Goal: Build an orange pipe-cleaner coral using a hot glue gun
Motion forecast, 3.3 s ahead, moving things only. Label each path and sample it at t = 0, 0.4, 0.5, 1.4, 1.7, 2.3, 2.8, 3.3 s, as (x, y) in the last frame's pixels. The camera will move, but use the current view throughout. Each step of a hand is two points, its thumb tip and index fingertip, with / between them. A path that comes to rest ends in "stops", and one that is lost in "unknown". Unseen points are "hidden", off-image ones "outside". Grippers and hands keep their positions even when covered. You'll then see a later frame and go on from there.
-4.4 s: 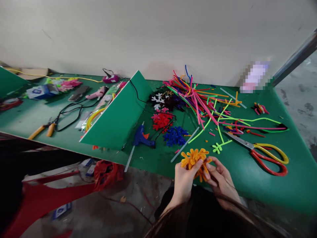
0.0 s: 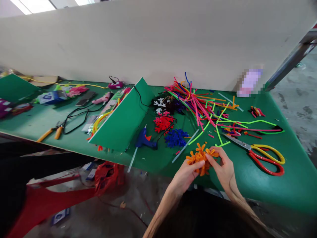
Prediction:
orange pipe-cleaner coral: (202, 159) (198, 163) (199, 164) (200, 164) (201, 164) (205, 164) stops
left hand: (203, 159)/(205, 154) (205, 162)/(205, 158) (205, 164)/(204, 158) (202, 161)/(203, 161) (203, 163)/(204, 161) (208, 167)/(205, 169) (208, 166)/(206, 171) (209, 167)/(209, 174)
right hand: (207, 154)/(209, 154) (203, 157)/(199, 155) (201, 158)/(198, 159) (204, 158)/(198, 160) (204, 159)/(200, 160) (210, 162)/(208, 161) (208, 167)/(207, 166) (208, 168)/(207, 165)

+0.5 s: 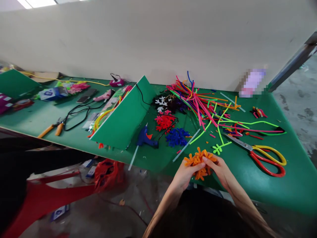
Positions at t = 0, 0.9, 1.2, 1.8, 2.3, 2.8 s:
orange pipe-cleaner coral: (201, 163) (201, 163) (202, 164) (206, 164) stops
left hand: (207, 164)/(206, 158) (204, 161)/(205, 161) (205, 163)/(205, 161) (210, 166)/(206, 168) (210, 166)/(207, 171) (211, 167)/(210, 174)
right hand: (203, 157)/(200, 158) (206, 158)/(200, 159) (206, 158)/(201, 160) (212, 162)/(210, 161) (209, 167)/(208, 166) (210, 168)/(208, 164)

